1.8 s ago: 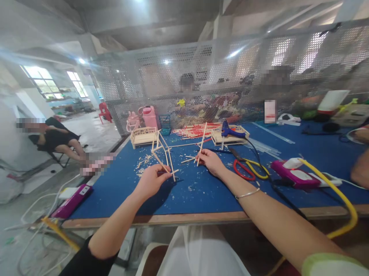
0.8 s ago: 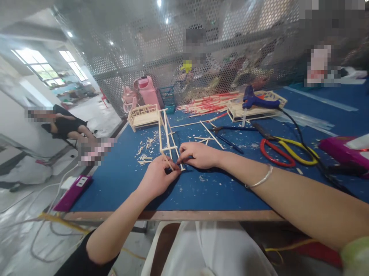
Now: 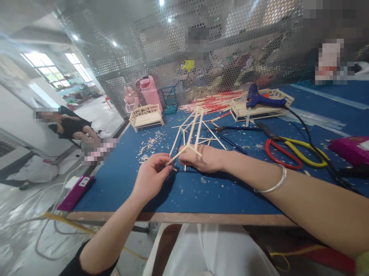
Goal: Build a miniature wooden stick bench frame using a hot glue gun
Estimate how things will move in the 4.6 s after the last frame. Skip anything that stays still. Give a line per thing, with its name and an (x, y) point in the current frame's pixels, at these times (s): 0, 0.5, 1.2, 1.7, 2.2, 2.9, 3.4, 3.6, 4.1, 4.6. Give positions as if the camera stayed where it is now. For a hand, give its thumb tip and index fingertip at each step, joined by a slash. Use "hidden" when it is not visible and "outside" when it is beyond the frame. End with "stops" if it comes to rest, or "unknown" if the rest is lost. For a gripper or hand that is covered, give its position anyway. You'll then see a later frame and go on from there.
rectangular wooden stick frame: (189, 138) (202, 146) (202, 146) (202, 148) (203, 147) (208, 141) (186, 149) (185, 150) (187, 153) (203, 152)
left hand: (174, 165)/(172, 163) (176, 161)/(169, 157) (173, 169)/(170, 151) (172, 167)/(170, 149) (168, 164)/(166, 149) (169, 152)/(163, 138) (158, 155)/(155, 145) (157, 154)/(155, 144) (155, 148)/(152, 138) (171, 137)/(167, 127)
right hand: (185, 163)/(184, 167) (179, 163)/(177, 165) (177, 161)/(175, 161) (177, 160)/(177, 161) (173, 161)/(171, 161) (177, 156)/(170, 154) (175, 192)/(178, 173) (193, 168)/(200, 179) (208, 137)/(206, 133) (221, 131)/(219, 141)

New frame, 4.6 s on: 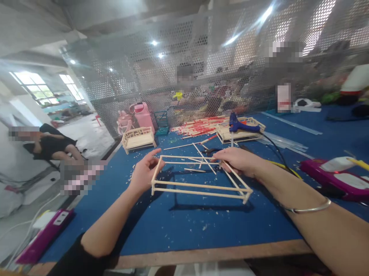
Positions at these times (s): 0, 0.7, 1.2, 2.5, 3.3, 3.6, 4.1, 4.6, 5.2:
rectangular wooden stick frame: (197, 177) (196, 192) (201, 208) (200, 203) stops
left hand: (165, 162)/(162, 151) (162, 166)/(160, 157) (163, 170)/(164, 158) (167, 167)/(165, 165) (155, 181)/(156, 161) (142, 164)/(144, 164) (137, 160)/(138, 160) (141, 163)/(142, 162) (148, 170)/(151, 168)
right hand: (213, 156)/(211, 165) (208, 182)/(222, 185) (203, 186)/(204, 187) (204, 178)/(200, 182) (200, 176)/(197, 162) (210, 149)/(210, 147) (216, 146)/(214, 143) (216, 149)/(214, 146) (217, 163)/(219, 164)

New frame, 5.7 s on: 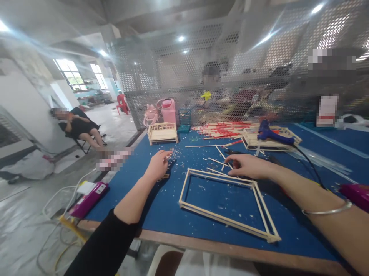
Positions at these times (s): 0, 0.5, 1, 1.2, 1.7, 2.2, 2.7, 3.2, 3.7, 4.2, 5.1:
rectangular wooden stick frame: (225, 201) (225, 201) (225, 201) (225, 201) (224, 197) (222, 196) (208, 185) (208, 183) (217, 189) (213, 182) (216, 167)
left hand: (164, 161)/(174, 153) (171, 159)/(176, 159) (179, 171)/(188, 164) (179, 166)/(186, 166) (177, 162)/(179, 153) (177, 166)/(179, 160) (170, 161)/(176, 154) (169, 159)/(173, 153) (204, 163)/(211, 155) (205, 147)/(208, 143) (241, 151)/(216, 144)
right hand: (229, 173)/(226, 166) (209, 154)/(206, 154) (258, 175)/(252, 174) (262, 195)/(257, 189) (259, 197)/(256, 190) (258, 196)/(255, 189) (234, 167)/(231, 164) (231, 173)/(242, 179) (236, 182)/(251, 186) (234, 167)/(239, 172) (236, 166)/(207, 146)

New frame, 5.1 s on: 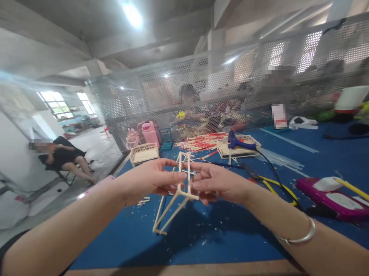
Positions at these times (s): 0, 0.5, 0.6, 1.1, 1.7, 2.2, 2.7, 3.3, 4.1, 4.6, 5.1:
rectangular wooden stick frame: (178, 192) (171, 190) (176, 180) (196, 182) (191, 192) (196, 194) stops
left hand: (191, 175)/(183, 167) (152, 175)/(156, 155) (147, 174)/(150, 154) (167, 191)/(164, 180) (161, 196)/(166, 195) (151, 180)/(151, 193) (160, 180)/(152, 193) (146, 163)/(146, 169) (115, 170)/(115, 189) (145, 176)/(143, 179) (143, 179)/(143, 181)
right hand: (190, 189)/(175, 170) (210, 215)/(213, 213) (211, 224)/(215, 224) (178, 212)/(168, 183) (171, 209)/(170, 176) (178, 184)/(176, 178) (179, 180)/(176, 178) (179, 180)/(177, 177) (176, 188)/(175, 184) (172, 201)/(172, 192) (170, 217)/(172, 215)

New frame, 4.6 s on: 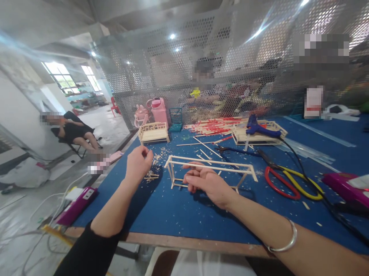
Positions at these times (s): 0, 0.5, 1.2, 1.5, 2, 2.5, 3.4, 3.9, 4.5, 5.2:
left hand: (152, 153)/(150, 155) (151, 156)/(150, 157) (156, 156)/(152, 162) (155, 157)/(154, 160) (154, 159)/(154, 159) (156, 156)/(153, 159) (151, 158)/(153, 155) (209, 249)/(241, 231) (168, 178)/(156, 162) (169, 167)/(157, 157)
right hand: (182, 178)/(181, 171) (181, 193)/(181, 192) (183, 239)/(182, 223) (183, 238)/(182, 222) (183, 234)/(181, 223) unknown

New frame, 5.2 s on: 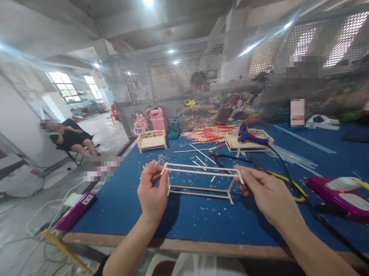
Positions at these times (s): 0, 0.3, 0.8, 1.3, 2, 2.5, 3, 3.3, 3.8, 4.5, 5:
rectangular wooden stick frame: (202, 182) (198, 177) (192, 171) (194, 170) (192, 170) (190, 171) (195, 171) (197, 174) (190, 177) (184, 182) (185, 180)
left hand: (166, 172)/(156, 163) (164, 169)/(153, 159) (165, 172)/(154, 158) (168, 169)/(163, 167) (163, 170)/(159, 168) (162, 171)/(159, 172) (164, 173)/(162, 174) (160, 176)/(158, 166) (147, 144)/(150, 151) (209, 183)/(215, 197) (221, 180)/(220, 199)
right hand: (239, 169)/(232, 171) (231, 165)/(226, 171) (233, 155)/(224, 158) (228, 176)/(218, 172) (219, 165)/(222, 170) (225, 176)/(216, 172) (220, 164)/(224, 173) (219, 166)/(229, 177) (214, 173)/(222, 184) (212, 192)/(214, 204) (215, 191)/(216, 202)

